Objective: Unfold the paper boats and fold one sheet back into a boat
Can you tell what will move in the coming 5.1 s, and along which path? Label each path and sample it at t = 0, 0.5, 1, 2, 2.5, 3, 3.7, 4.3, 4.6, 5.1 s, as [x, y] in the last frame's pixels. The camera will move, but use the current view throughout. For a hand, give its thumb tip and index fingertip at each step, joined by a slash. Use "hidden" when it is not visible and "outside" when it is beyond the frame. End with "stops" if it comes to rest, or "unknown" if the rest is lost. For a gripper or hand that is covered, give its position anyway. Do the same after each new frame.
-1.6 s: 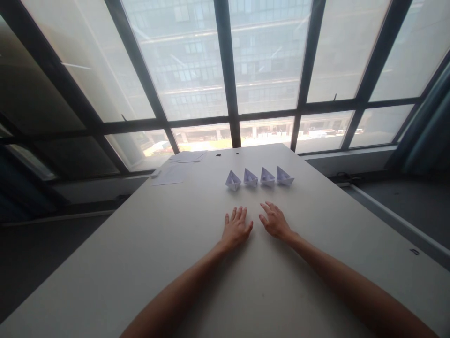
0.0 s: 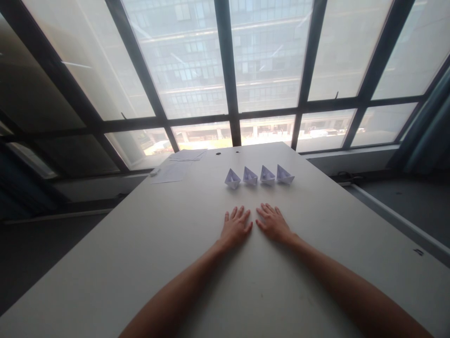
white paper boat: [233, 180] [233, 180] [234, 178] [259, 204] [257, 209] [260, 207] [262, 208] [256, 218] [250, 228] [248, 230]
left hand: [252, 223]/[251, 211] [237, 205]/[235, 197] [238, 185]/[233, 179] [254, 219]/[255, 222] [255, 225]/[256, 228] [252, 219]/[251, 223] [248, 217]/[245, 221] [251, 206]/[251, 209] [255, 212]/[252, 213] [248, 210]/[248, 214]

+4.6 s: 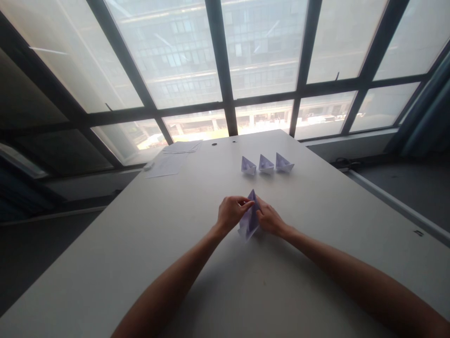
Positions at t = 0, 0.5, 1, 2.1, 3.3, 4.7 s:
white paper boat: [250, 218] [248, 220] [250, 216] [248, 219] [248, 214] [259, 199]
left hand: [254, 202]/[251, 203] [247, 200]/[247, 205] [241, 198]/[237, 202] [254, 202]/[248, 205] [239, 194]/[233, 201] [247, 198]/[244, 206]
right hand: [257, 211]/[249, 198] [255, 211]/[245, 208] [256, 209]/[253, 215] [258, 210]/[253, 201] [254, 210]/[252, 215] [266, 201]/[264, 202]

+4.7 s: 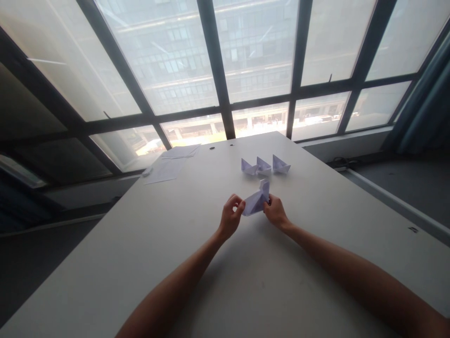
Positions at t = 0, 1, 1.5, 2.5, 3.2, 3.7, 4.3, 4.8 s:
white paper boat: [257, 201] [244, 214] [250, 204] [249, 213] [256, 218] [254, 213] [253, 212] [248, 208]
left hand: [245, 201]/[242, 209] [240, 197]/[241, 201] [247, 206]/[250, 204] [247, 206]/[245, 216] [250, 211]/[248, 223] [247, 207]/[247, 216] [241, 203]/[242, 208] [239, 201]/[241, 205]
right hand: [265, 202]/[262, 204] [256, 213]/[249, 214] [265, 199]/[260, 194] [254, 206]/[254, 206] [259, 201]/[257, 202] [271, 189]/[273, 196] [272, 189]/[272, 193] [258, 198]/[263, 187]

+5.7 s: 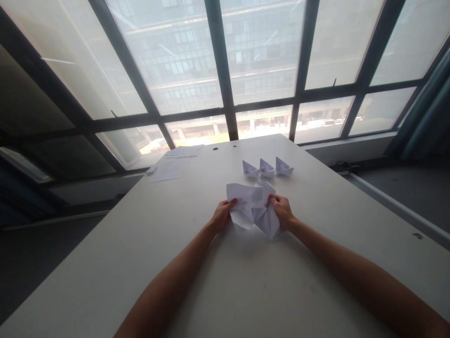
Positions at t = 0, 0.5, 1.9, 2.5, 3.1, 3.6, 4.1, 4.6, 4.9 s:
white paper boat: [252, 208] [252, 199] [244, 218] [241, 228] [235, 236] [236, 237] [234, 236] [238, 233] [232, 236]
left hand: [238, 200]/[241, 201] [234, 197]/[235, 200] [239, 209]/[232, 197] [251, 232]/[254, 213] [239, 211]/[236, 199] unknown
right hand: [269, 195]/[267, 201] [275, 193]/[274, 201] [267, 210]/[267, 192] [260, 217]/[253, 212] [256, 264]/[241, 227] [232, 290]/[215, 269] [233, 247]/[225, 230] [241, 218]/[241, 203] [234, 235]/[236, 212]

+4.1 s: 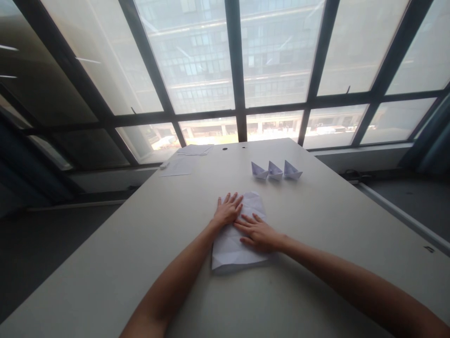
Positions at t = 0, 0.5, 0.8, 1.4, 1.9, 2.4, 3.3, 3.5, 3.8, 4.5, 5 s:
white paper boat: [240, 232] [245, 230] [239, 232] [235, 233] [232, 232] [239, 242] stops
white paper boat: [259, 172] [259, 172] [259, 172] [259, 172] [259, 172] [258, 168] [250, 201] [252, 201] [257, 204] [255, 213] [257, 213]
left hand: [242, 207]/[243, 197] [246, 213]/[244, 202] [241, 214]/[238, 203] [241, 205]/[236, 197] [238, 205]/[239, 197] [246, 210]/[245, 199] [246, 198]/[244, 190] [244, 198]/[249, 195] [249, 200]/[253, 200] [256, 204]/[253, 200] [256, 203]/[253, 203]
right hand: [240, 242]/[233, 225] [248, 216]/[249, 202] [241, 231]/[243, 210] [238, 240]/[234, 226] [263, 173]/[262, 168] [263, 172]/[261, 172] [253, 212]/[250, 216] [247, 217]/[247, 219] [258, 200]/[260, 189] [258, 202]/[250, 201] [257, 204]/[250, 200]

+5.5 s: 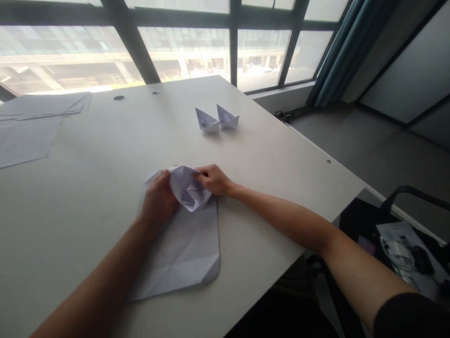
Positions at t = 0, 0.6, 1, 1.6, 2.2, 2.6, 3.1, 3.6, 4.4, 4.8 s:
white paper boat: [189, 189] [206, 165] [200, 170] [201, 171] [197, 160] [195, 176] [193, 186] [191, 186] [193, 180] [182, 176]
right hand: [194, 173]/[197, 183] [210, 151]/[207, 148] [204, 159]/[200, 151] [203, 158]/[202, 152] [219, 147]/[212, 153] [202, 159]/[205, 172] [196, 174]/[198, 166] [197, 172]/[196, 174] [214, 149]/[206, 156] [199, 161]/[200, 146]

